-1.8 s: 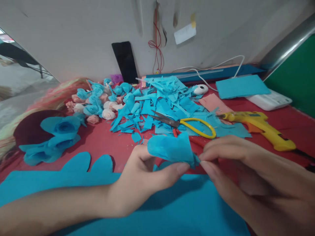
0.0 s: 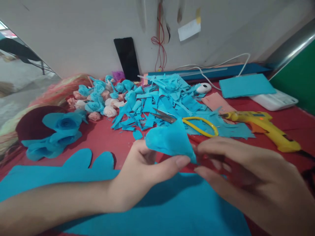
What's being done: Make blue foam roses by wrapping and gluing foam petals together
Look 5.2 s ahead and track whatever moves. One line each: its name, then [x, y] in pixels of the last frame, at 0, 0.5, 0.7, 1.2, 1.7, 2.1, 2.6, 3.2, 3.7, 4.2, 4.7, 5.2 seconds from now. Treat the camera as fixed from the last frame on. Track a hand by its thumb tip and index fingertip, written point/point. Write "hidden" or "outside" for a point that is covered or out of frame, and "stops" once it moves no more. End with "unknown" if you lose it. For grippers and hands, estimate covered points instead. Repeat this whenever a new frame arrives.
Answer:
blue foam rose on a wire stem: [171, 141] [185, 173] [187, 155] [168, 113] [166, 115] [168, 118] [183, 127] [187, 151] [178, 129] [180, 125] [211, 91] [195, 98]
left hand: [191, 156]/[189, 157] [204, 186]/[207, 157] [193, 156]/[199, 158] [187, 145]/[188, 143] [176, 137]/[168, 153] [177, 140]/[184, 152] [193, 156]/[188, 156] [184, 158]/[190, 147] [186, 150]/[181, 155] [189, 156]/[179, 155] [184, 145]/[175, 136] [156, 109]/[161, 137]

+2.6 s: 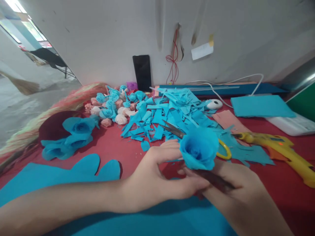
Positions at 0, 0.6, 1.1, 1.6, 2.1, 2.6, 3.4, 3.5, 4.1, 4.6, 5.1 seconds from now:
blue foam rose on a wire stem: [199, 149] [203, 176] [193, 150] [196, 147] [230, 118] [213, 122] [183, 149] [181, 151] [191, 143] [197, 151] [193, 150]
left hand: [211, 185]/[205, 183] [200, 184]/[207, 173] [202, 175]/[196, 179] [206, 183]/[194, 179] [202, 171]/[194, 161] [176, 131]/[178, 159] [197, 190]/[220, 183] [198, 191]/[210, 184] [207, 189]/[214, 163] [212, 182]/[230, 164] [200, 169]/[224, 175]
right hand: [186, 173]/[176, 171] [188, 171]/[191, 189] [190, 180]/[175, 184] [187, 179]/[183, 188] [199, 152]/[198, 159] [196, 155]/[197, 170] [183, 186]/[184, 219] [181, 185]/[179, 214] [182, 176]/[175, 198] [178, 194]/[181, 203] [174, 192]/[174, 191]

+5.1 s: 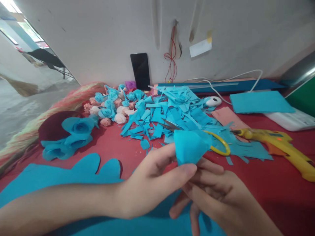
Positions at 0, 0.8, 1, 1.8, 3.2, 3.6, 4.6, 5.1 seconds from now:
blue foam rose on a wire stem: [191, 146] [193, 145] [197, 142] [195, 147] [199, 144] [198, 143] [191, 147] [191, 145]
left hand: [198, 165]/[221, 170] [203, 169]/[215, 162] [203, 166]/[215, 158] [194, 164]/[190, 174] [186, 153]/[185, 154] unknown
right hand: [173, 188]/[172, 187] [187, 168]/[176, 173] [189, 165]/[183, 179] [185, 172]/[182, 187] [168, 194]/[169, 199] [193, 171]/[194, 201] [191, 172]/[204, 205] [191, 164]/[200, 196]

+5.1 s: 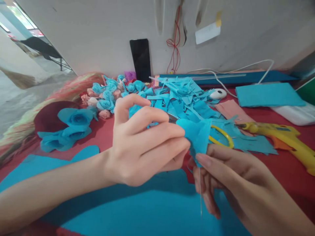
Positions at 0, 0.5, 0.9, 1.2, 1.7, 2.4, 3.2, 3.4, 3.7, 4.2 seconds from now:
blue foam rose on a wire stem: [197, 136] [199, 137] [195, 137] [198, 137] [203, 134] [192, 141] [194, 145] [195, 144] [191, 141] [198, 139]
left hand: [185, 141]/[178, 148] [187, 148]/[184, 145] [186, 145]/[180, 149] [182, 133]/[179, 145] [180, 122]/[179, 131] [181, 109]/[186, 104] [202, 164]/[215, 119] [202, 161]/[212, 119] [199, 157]/[211, 118] unknown
right hand: [196, 156]/[204, 190] [192, 151]/[200, 177] [191, 152]/[200, 176] [200, 153]/[207, 191] [214, 151]/[208, 173] [203, 154]/[202, 188] [211, 160]/[189, 192] unknown

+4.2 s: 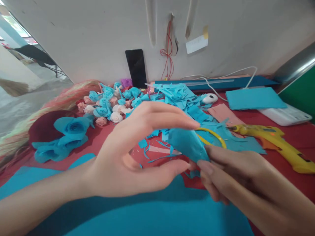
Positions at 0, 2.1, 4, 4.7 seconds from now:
blue foam rose on a wire stem: [189, 145] [190, 175] [187, 130] [216, 156]
left hand: [189, 164]/[209, 132] [185, 161]/[185, 169] [160, 119]/[154, 135] [164, 128]/[175, 111]
right hand: [198, 166]/[213, 190] [196, 186]/[197, 206] [194, 145]/[193, 157] [199, 152]/[188, 148]

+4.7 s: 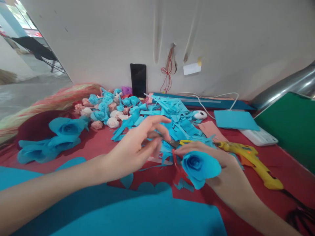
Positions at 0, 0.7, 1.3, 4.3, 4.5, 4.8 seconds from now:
blue foam rose on a wire stem: [200, 168] [182, 167] [191, 154] [194, 176] [190, 164] [181, 196]
blue foam petal: hidden [96, 174] [96, 174] [90, 180] [106, 177] [144, 169]
left hand: [160, 139]/[171, 126] [188, 185]/[193, 175] [186, 184]/[192, 157] [101, 161]/[105, 163] unknown
right hand: [187, 164]/[179, 159] [176, 181]/[172, 185] [181, 175]/[172, 179] [190, 169]/[179, 170] [181, 176]/[178, 185] [175, 200]/[154, 205]

